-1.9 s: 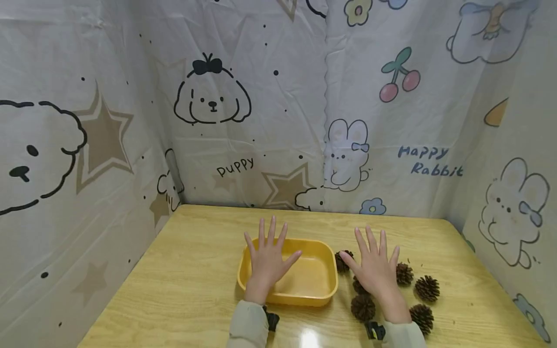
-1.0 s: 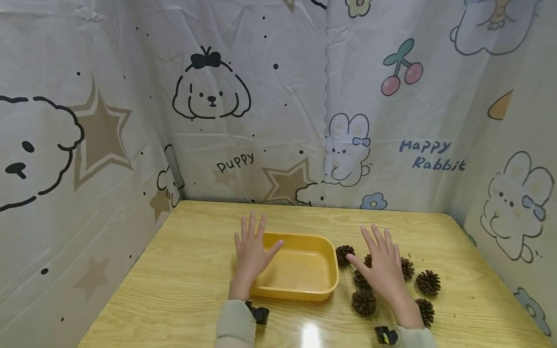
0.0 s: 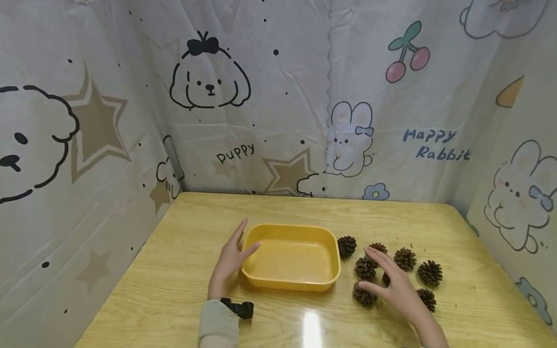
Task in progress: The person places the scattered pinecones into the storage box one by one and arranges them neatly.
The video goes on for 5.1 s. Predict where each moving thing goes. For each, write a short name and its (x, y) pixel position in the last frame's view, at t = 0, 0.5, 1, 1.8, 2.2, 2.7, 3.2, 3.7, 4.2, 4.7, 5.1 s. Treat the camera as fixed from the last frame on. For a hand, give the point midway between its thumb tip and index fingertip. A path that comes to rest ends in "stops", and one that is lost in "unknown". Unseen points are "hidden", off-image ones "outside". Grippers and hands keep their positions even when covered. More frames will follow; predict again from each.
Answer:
brown pinecone: (365, 294) (365, 294) (365, 294) (365, 290) (365, 289) (366, 280) (364, 272) (354, 266) (340, 256) (322, 247) (308, 241)
right hand: (358, 261) (360, 274) (359, 284) (360, 285) (361, 284) (363, 275) (362, 270) (354, 262) (340, 253) (322, 244) (309, 240)

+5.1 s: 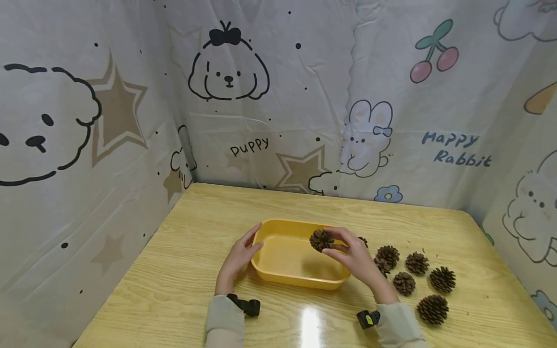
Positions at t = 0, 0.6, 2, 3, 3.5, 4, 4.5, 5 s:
brown pinecone: (321, 240) (309, 234) (282, 236) (279, 243) stops
right hand: (322, 239) (308, 232) (281, 233) (277, 239) (278, 237) (285, 237) (301, 240) (330, 241)

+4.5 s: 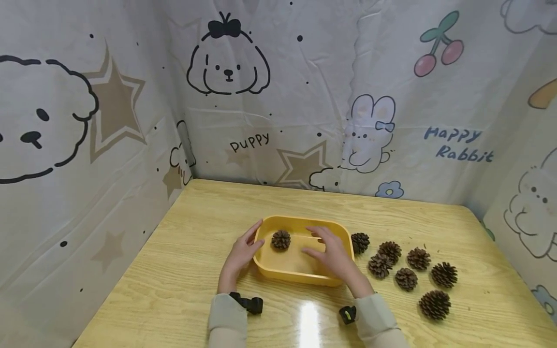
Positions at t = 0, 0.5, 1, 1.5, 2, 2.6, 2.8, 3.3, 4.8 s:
brown pinecone: (379, 266) (379, 266) (379, 266) (379, 266) (382, 263) (384, 261) (385, 260) (383, 255) (340, 239)
right hand: (303, 237) (332, 237) (364, 242) (374, 250) (374, 257) (376, 256) (377, 256) (379, 252) (338, 236)

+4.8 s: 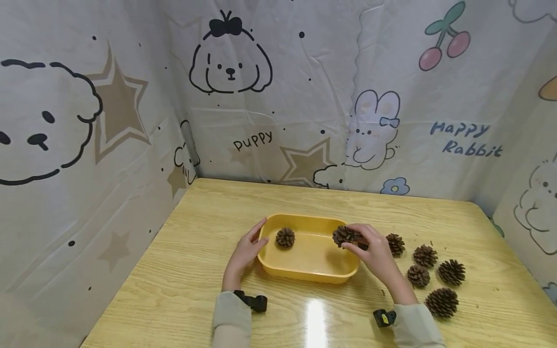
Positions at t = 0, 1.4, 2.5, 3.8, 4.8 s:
brown pinecone: (345, 237) (304, 238) stops
right hand: (343, 234) (300, 235) (298, 232) (373, 239) (406, 266)

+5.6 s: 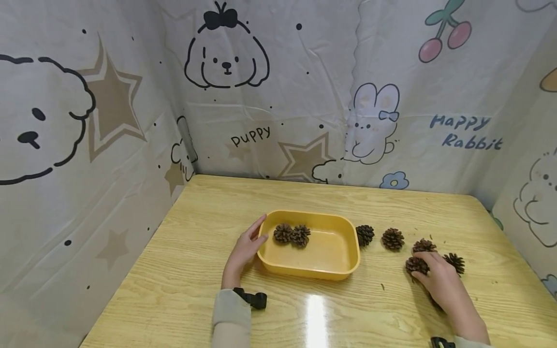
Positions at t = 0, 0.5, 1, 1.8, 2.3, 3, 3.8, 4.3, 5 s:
brown pinecone: (417, 267) (414, 258) (402, 251) (366, 236) (340, 234) (322, 237) (313, 236) stops
right hand: (408, 262) (406, 255) (397, 247) (363, 233) (337, 232) (317, 234) (308, 233) (308, 232) (330, 222)

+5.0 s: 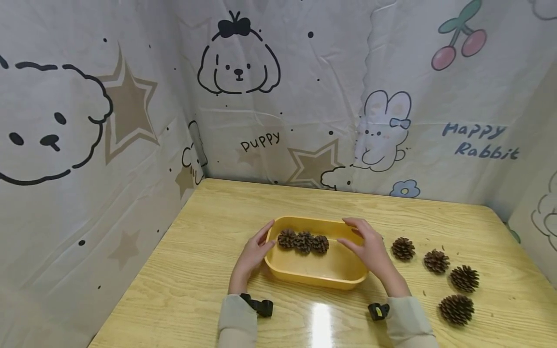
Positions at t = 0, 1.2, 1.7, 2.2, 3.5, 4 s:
brown pinecone: (403, 248) (403, 248) (404, 247) (405, 244) (366, 232) (349, 238)
right hand: (339, 229) (397, 236) (398, 243) (399, 239) (363, 231) (345, 236)

